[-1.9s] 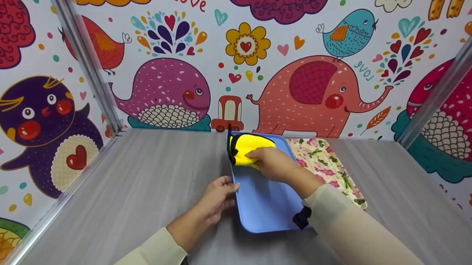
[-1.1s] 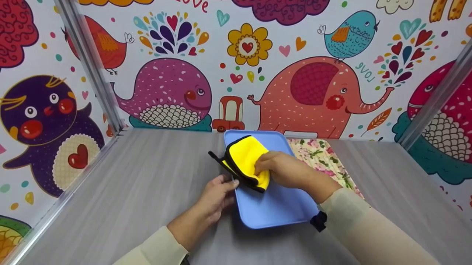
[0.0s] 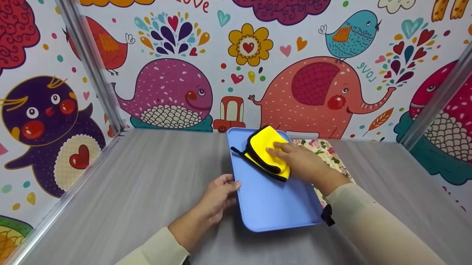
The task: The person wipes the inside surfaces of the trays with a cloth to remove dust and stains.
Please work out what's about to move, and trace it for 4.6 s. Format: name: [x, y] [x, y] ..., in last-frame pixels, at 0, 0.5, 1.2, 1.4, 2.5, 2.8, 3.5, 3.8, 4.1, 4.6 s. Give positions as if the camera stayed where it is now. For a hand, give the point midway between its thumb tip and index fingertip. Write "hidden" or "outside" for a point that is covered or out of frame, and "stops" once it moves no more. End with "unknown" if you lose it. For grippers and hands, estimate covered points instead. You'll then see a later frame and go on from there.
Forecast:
yellow cloth with black trim: [267, 152] [272, 151] [275, 152] [273, 152] [264, 156] [259, 160] [257, 166] [259, 167] [266, 162] [274, 160]

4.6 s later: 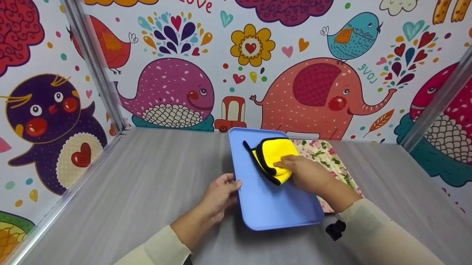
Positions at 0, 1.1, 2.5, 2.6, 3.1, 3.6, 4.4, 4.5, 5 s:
yellow cloth with black trim: [275, 160] [267, 166] [262, 172] [263, 172] [275, 166] [277, 167] [264, 177] [263, 178] [260, 182]
right hand: [281, 173] [267, 179] [268, 186] [270, 185] [283, 178] [281, 179] [266, 193] [265, 194] [266, 199]

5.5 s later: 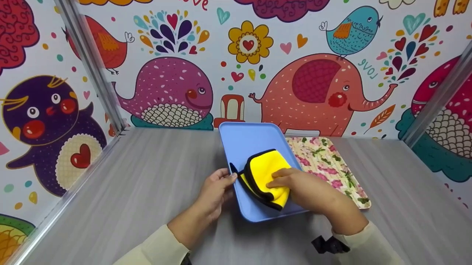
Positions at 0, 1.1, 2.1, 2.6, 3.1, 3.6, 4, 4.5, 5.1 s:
blue plastic tray: [264, 171] [261, 170] [261, 169] [258, 166] [255, 163] [255, 164] [256, 164] [256, 163] [250, 162]
yellow cloth with black trim: [266, 178] [270, 176] [260, 186] [269, 181] [276, 175] [270, 181] [262, 187] [258, 189] [263, 193]
left hand: [236, 176] [235, 175] [234, 175] [232, 173] [229, 172] [230, 172] [230, 173] [227, 171] [221, 170]
right hand: [276, 194] [272, 192] [267, 204] [281, 197] [286, 189] [279, 194] [269, 201] [261, 207] [271, 208]

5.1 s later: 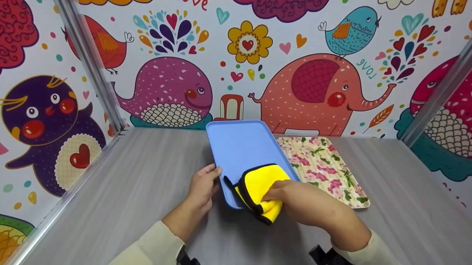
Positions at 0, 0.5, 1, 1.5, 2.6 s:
blue plastic tray: [249, 162] [238, 164] [225, 166] [212, 164] [203, 167]
yellow cloth with black trim: [263, 192] [264, 194] [280, 177] [266, 173] [265, 190]
left hand: [221, 169] [205, 166] [192, 164] [179, 164] [170, 169]
right hand: [271, 207] [278, 196] [287, 176] [273, 175] [259, 213]

